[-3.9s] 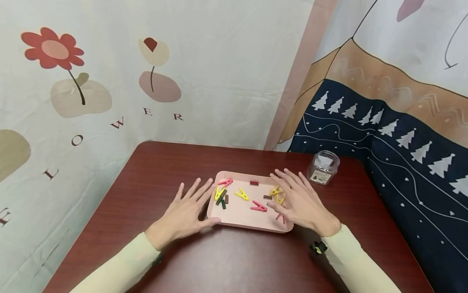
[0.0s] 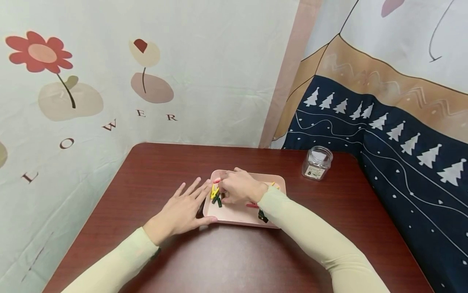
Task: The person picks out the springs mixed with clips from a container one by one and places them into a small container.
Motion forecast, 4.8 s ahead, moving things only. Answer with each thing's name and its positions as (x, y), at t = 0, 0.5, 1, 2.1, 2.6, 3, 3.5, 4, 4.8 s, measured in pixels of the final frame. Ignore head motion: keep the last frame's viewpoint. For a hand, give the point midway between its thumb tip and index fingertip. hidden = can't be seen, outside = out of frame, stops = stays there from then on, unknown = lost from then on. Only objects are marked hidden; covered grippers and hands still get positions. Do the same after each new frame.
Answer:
small brown spring: (223, 196) (223, 197) (222, 195) (236, 191) (245, 187) (254, 183) (267, 176) (278, 170) (290, 164)
right hand: (217, 200) (217, 200) (214, 198) (230, 193) (238, 189) (248, 186) (261, 179) (273, 172) (286, 166)

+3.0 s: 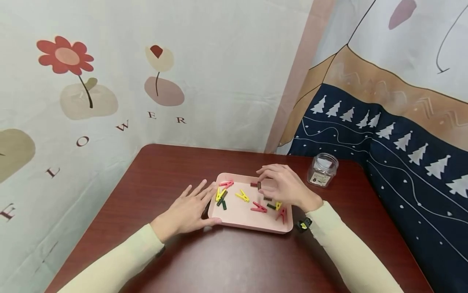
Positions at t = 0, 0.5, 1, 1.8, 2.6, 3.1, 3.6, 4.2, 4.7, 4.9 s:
small brown spring: (260, 186) (272, 180) (283, 174) (296, 169) (305, 165) (312, 161) (319, 159) (324, 158) stops
right hand: (253, 188) (266, 182) (278, 176) (291, 170) (299, 166) (307, 162) (314, 160) (320, 159) stops

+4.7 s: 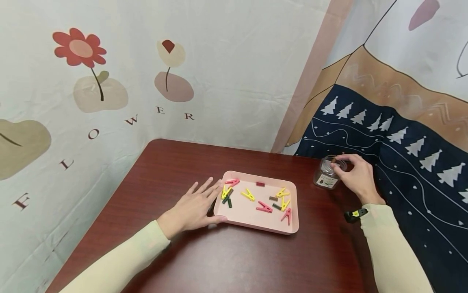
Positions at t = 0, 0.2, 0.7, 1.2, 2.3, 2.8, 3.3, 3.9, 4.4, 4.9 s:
right hand: (330, 162) (329, 162) (329, 161) (329, 162) (315, 163) (293, 170) (278, 174) (263, 181) (252, 188) (241, 193)

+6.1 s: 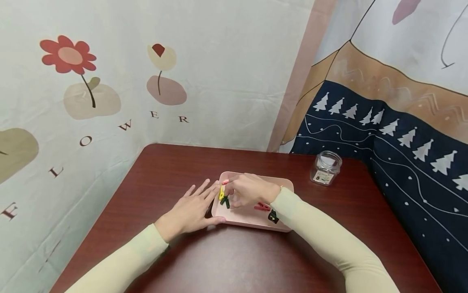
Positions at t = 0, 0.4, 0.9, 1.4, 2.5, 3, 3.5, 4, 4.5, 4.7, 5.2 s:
small dark green spring: (227, 204) (227, 203) (227, 202) (228, 200) (238, 193) (245, 189) (254, 184) (263, 178) (277, 172) (282, 169) (295, 164)
right hand: (222, 203) (222, 204) (222, 204) (222, 202) (233, 195) (241, 191) (249, 186) (260, 181) (272, 174) (277, 172) (291, 165)

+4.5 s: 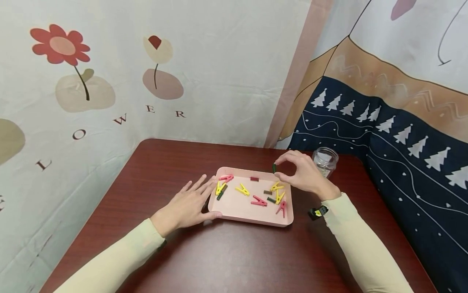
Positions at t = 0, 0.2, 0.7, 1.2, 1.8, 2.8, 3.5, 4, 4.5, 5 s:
small dark green spring: (275, 168) (280, 165) (293, 160) (306, 156) (323, 152) hidden hidden hidden hidden hidden
right hand: (270, 170) (275, 168) (289, 161) (302, 156) (320, 153) (323, 154) (323, 153) (324, 154) (318, 154) (304, 157)

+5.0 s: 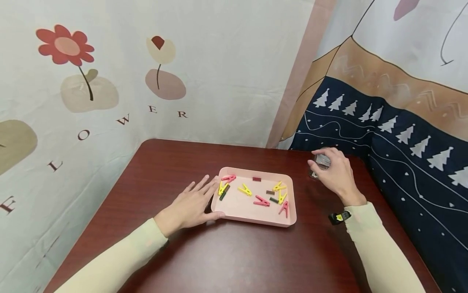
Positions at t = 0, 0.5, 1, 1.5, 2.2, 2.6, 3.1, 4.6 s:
right hand: (307, 157) (290, 161) (274, 165) (261, 170) (242, 180) (232, 184) (223, 195) (218, 200)

